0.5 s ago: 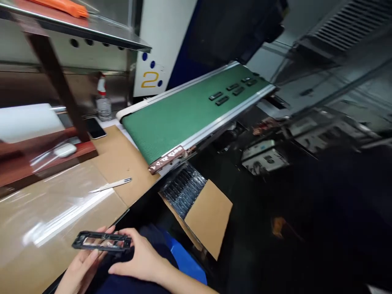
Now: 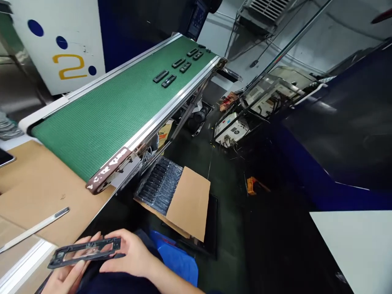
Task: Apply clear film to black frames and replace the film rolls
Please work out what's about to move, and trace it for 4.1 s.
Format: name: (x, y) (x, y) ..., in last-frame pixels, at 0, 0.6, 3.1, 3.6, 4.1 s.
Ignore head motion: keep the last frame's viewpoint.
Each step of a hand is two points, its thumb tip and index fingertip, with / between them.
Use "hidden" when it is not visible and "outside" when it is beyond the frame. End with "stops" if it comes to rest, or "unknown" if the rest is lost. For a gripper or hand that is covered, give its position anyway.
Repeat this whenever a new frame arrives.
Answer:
black plastic frame: (86, 252) (151, 177) hidden hidden hidden
left hand: (83, 253)/(88, 236) (146, 175)/(145, 175) unknown
right hand: (102, 286)/(107, 239) (168, 183)/(164, 171) unknown

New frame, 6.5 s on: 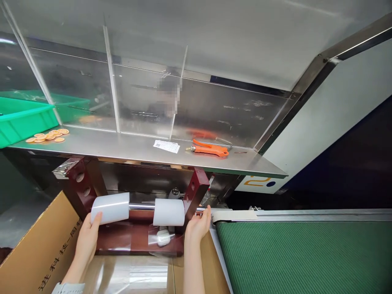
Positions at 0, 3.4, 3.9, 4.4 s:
nearly empty white film roll: (111, 208) hidden hidden outside
nearly empty white film roll: (169, 212) outside (198, 287) (212, 281)
shiny metal rod: (150, 207) (186, 220) stops
right hand: (207, 208)/(207, 203) outside outside/(204, 275) outside/(219, 269)

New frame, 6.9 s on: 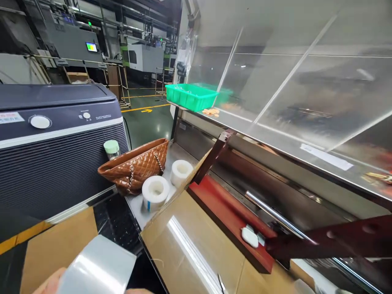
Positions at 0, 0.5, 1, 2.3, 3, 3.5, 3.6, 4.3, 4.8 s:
full clear film roll: hidden outside outside outside outside outside outside outside (199, 282)
blue tape strip: hidden outside outside (191, 288) (191, 290) (190, 289) (193, 293) (198, 293) outside

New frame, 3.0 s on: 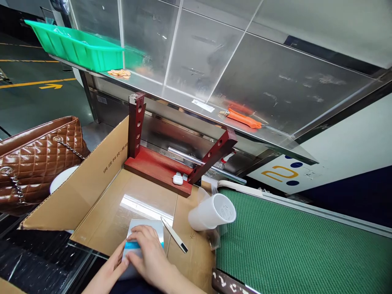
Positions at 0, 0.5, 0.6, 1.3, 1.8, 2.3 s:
full clear film roll: (143, 245) (144, 244) (145, 244) (144, 246) (140, 234) (136, 217)
blue tape strip: (134, 245) (133, 245) (134, 246) (137, 243) (150, 236) (161, 231)
left hand: (127, 254)/(135, 240) (128, 253)/(135, 239) (129, 253)/(135, 238) (128, 256)/(134, 237) (129, 229)/(134, 222) (124, 217)/(126, 209)
right hand: (128, 258)/(125, 243) (127, 257)/(125, 243) (128, 256)/(127, 248) (131, 247)/(130, 247) outside (150, 225)/(151, 210)

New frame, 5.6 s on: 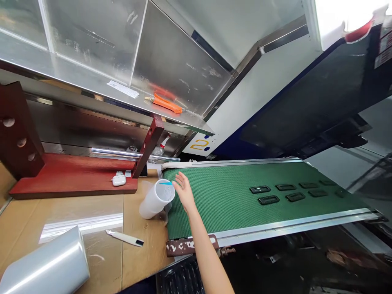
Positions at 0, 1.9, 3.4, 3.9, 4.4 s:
full clear film roll: hidden (46, 170) (124, 159) stops
right hand: (174, 183)/(177, 173) (68, 211)/(65, 211) (117, 207)/(123, 200) (71, 241)/(79, 228) unknown

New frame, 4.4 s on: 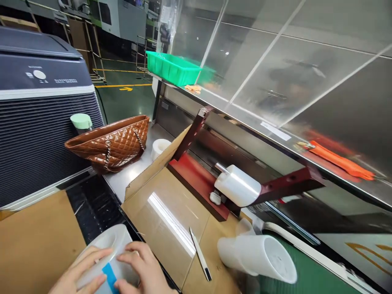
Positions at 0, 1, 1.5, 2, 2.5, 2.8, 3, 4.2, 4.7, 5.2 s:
full clear film roll: (107, 261) (160, 250) (160, 241) (166, 231) (169, 227) (169, 227) (169, 227) hidden hidden (164, 225)
blue tape strip: (111, 278) (164, 247) (170, 243) (174, 224) (181, 228) (181, 228) (181, 230) (317, 288) (280, 262) (275, 253)
right hand: (112, 290)/(115, 257) (167, 238)/(166, 235) (172, 233)/(168, 236) (176, 226)/(174, 223) (176, 220)/(176, 219) (178, 222)/(177, 222) (177, 222)/(177, 222) (321, 293)/(314, 290) (265, 272)/(260, 267) (200, 229)/(204, 221)

